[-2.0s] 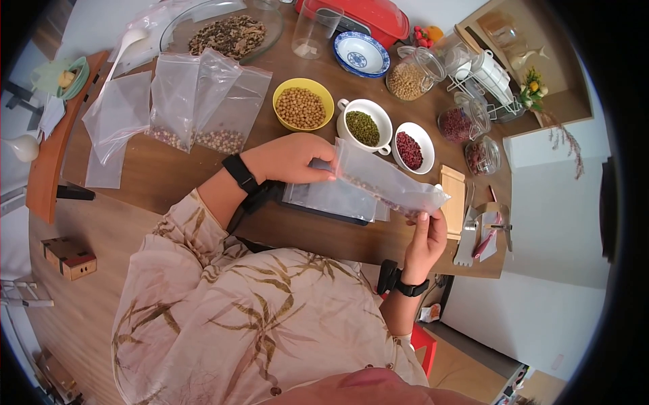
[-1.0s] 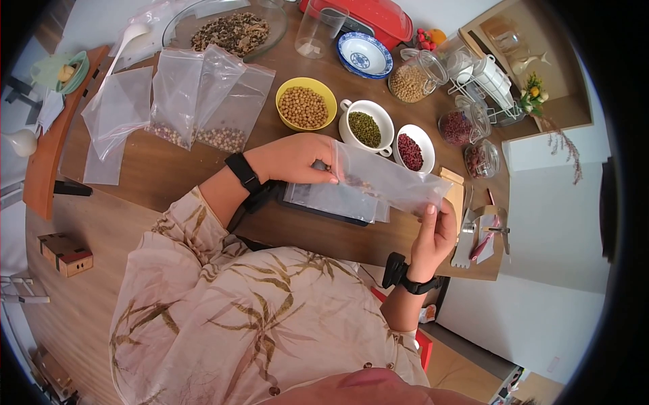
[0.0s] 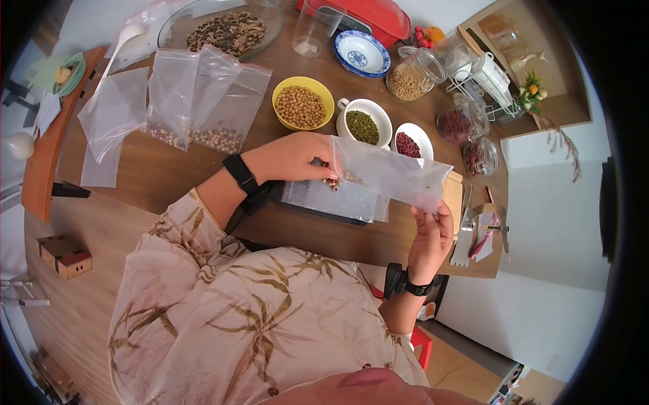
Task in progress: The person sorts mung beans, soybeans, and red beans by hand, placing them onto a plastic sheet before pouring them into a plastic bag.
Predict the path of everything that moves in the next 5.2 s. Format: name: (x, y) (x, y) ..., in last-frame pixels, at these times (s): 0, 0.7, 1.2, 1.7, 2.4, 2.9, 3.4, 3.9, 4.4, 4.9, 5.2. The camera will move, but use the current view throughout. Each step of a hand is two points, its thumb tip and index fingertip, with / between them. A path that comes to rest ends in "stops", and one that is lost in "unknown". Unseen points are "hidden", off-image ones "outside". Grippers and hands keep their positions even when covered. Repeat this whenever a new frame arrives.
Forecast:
clear plastic zip bag: (390, 175) (394, 177) (397, 174) (402, 178) (398, 177) (403, 174) (414, 171) (408, 166) (403, 164) (404, 167) (406, 171)
right hand: (431, 216)/(435, 196) (403, 205)/(400, 197) (409, 204)/(409, 195) (411, 208)/(411, 199) (408, 208)/(407, 201) (413, 206)/(411, 200) (419, 203)/(418, 195) (418, 200)/(414, 191) (412, 200)/(409, 192) (412, 201)/(410, 191) (408, 207)/(409, 195)

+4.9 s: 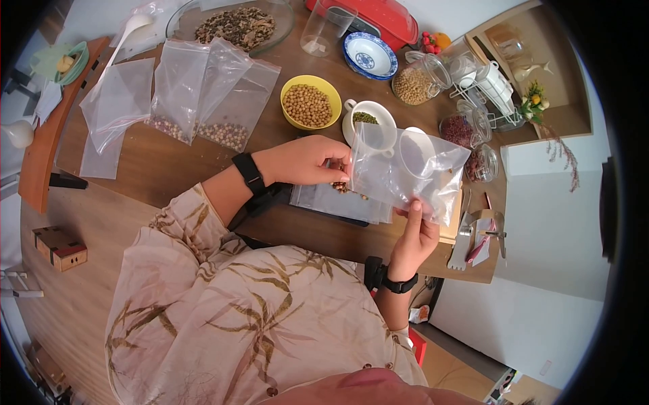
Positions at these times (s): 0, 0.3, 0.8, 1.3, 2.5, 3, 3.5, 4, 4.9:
clear plastic zip bag: (409, 170) (411, 174) (407, 174) (427, 178) (447, 199) stops
left hand: (344, 181)/(345, 179) (343, 179)/(341, 177) (345, 175)/(344, 175) (344, 177)/(345, 173) (334, 172)/(350, 176) (330, 174)/(347, 176) (331, 178)/(352, 183) (336, 184)/(351, 186) (329, 169)/(346, 172)
right hand: (415, 204)/(413, 194) (412, 209)/(412, 198) (414, 205)/(411, 194) (436, 211)/(430, 203) (373, 209)/(373, 199) (375, 206)/(375, 200) (391, 209)/(389, 205) (382, 212)/(383, 208) (349, 212)/(364, 187)

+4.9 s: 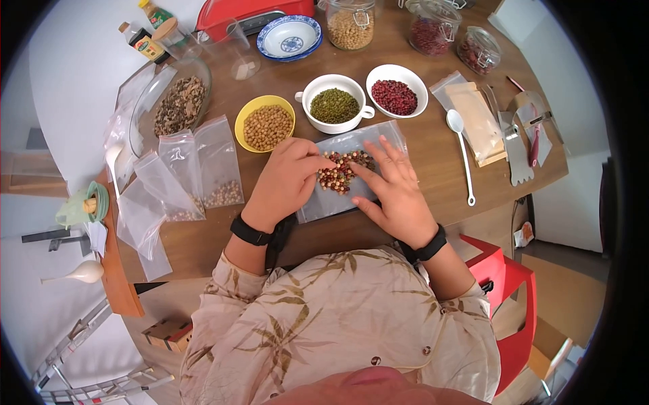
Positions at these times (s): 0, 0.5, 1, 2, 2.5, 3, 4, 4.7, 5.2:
left hand: (312, 172)/(329, 165) (311, 175)/(323, 177) (305, 173)/(318, 176) (304, 167)/(322, 165) (303, 164)/(320, 164) (304, 168)/(317, 168) (307, 172)/(311, 166) (311, 175)/(311, 172) (312, 178)/(311, 173)
right hand: (359, 199)/(356, 166) (349, 202)/(344, 171) (349, 211)/(344, 186) (420, 203)/(415, 197) (425, 229)/(422, 222) (384, 196)/(383, 186) (382, 154)/(378, 146) (385, 140)/(378, 138) (361, 169)/(362, 164)

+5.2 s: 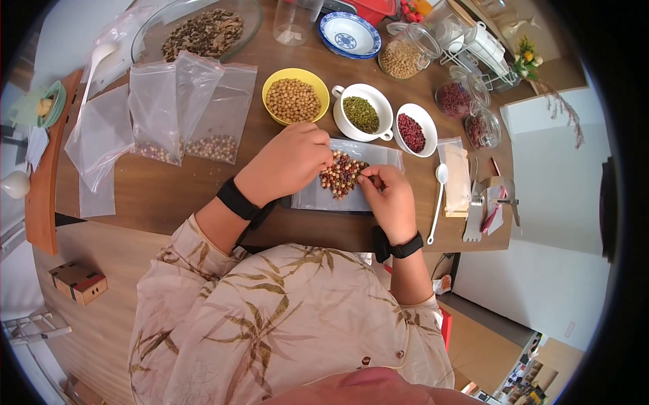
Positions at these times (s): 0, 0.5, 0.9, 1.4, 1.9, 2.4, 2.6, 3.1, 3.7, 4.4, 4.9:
left hand: (324, 170)/(326, 165) (325, 169)/(326, 164) (325, 167)/(328, 163) (324, 167)/(328, 164) (326, 166)/(330, 163) (324, 126)/(330, 120) (307, 109)/(311, 101) (314, 123)/(321, 116) (330, 156)/(335, 150) (332, 164)/(336, 157) (330, 163)/(336, 156)
right hand: (364, 180)/(367, 176) (362, 180)/(367, 179) (397, 166)/(386, 165) (365, 171)/(365, 164) (362, 169)/(365, 166) (380, 178)/(378, 170) (373, 183)/(372, 175) (384, 173)/(379, 171) (358, 165)/(358, 158) (363, 165)/(363, 162) (360, 167)/(360, 163)

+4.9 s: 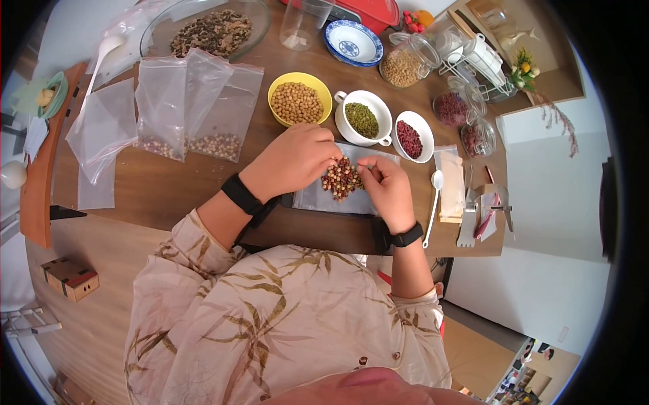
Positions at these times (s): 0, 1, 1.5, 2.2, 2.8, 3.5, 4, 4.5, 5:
right hand: (360, 171)/(359, 167) (362, 176)/(360, 170) (377, 176)/(374, 171) (367, 75)/(334, 76) (365, 183)/(365, 176) (366, 175)/(366, 178) (362, 184)/(362, 179) (395, 166)/(382, 167) (350, 176)/(351, 173)

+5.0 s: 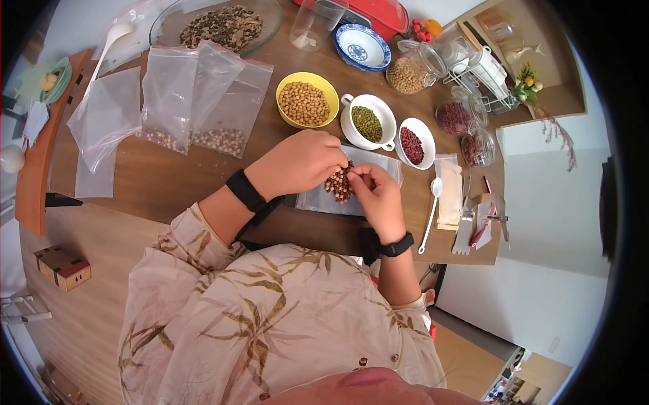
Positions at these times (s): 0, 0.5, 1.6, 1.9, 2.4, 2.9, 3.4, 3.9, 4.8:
right hand: (353, 178)/(353, 175) (353, 174)/(357, 172) (353, 196)/(353, 187) (356, 192)/(358, 188) (353, 194)/(357, 187) (372, 186)/(371, 184) (354, 192)/(357, 186) (385, 181)/(375, 182) (353, 201)/(356, 193)

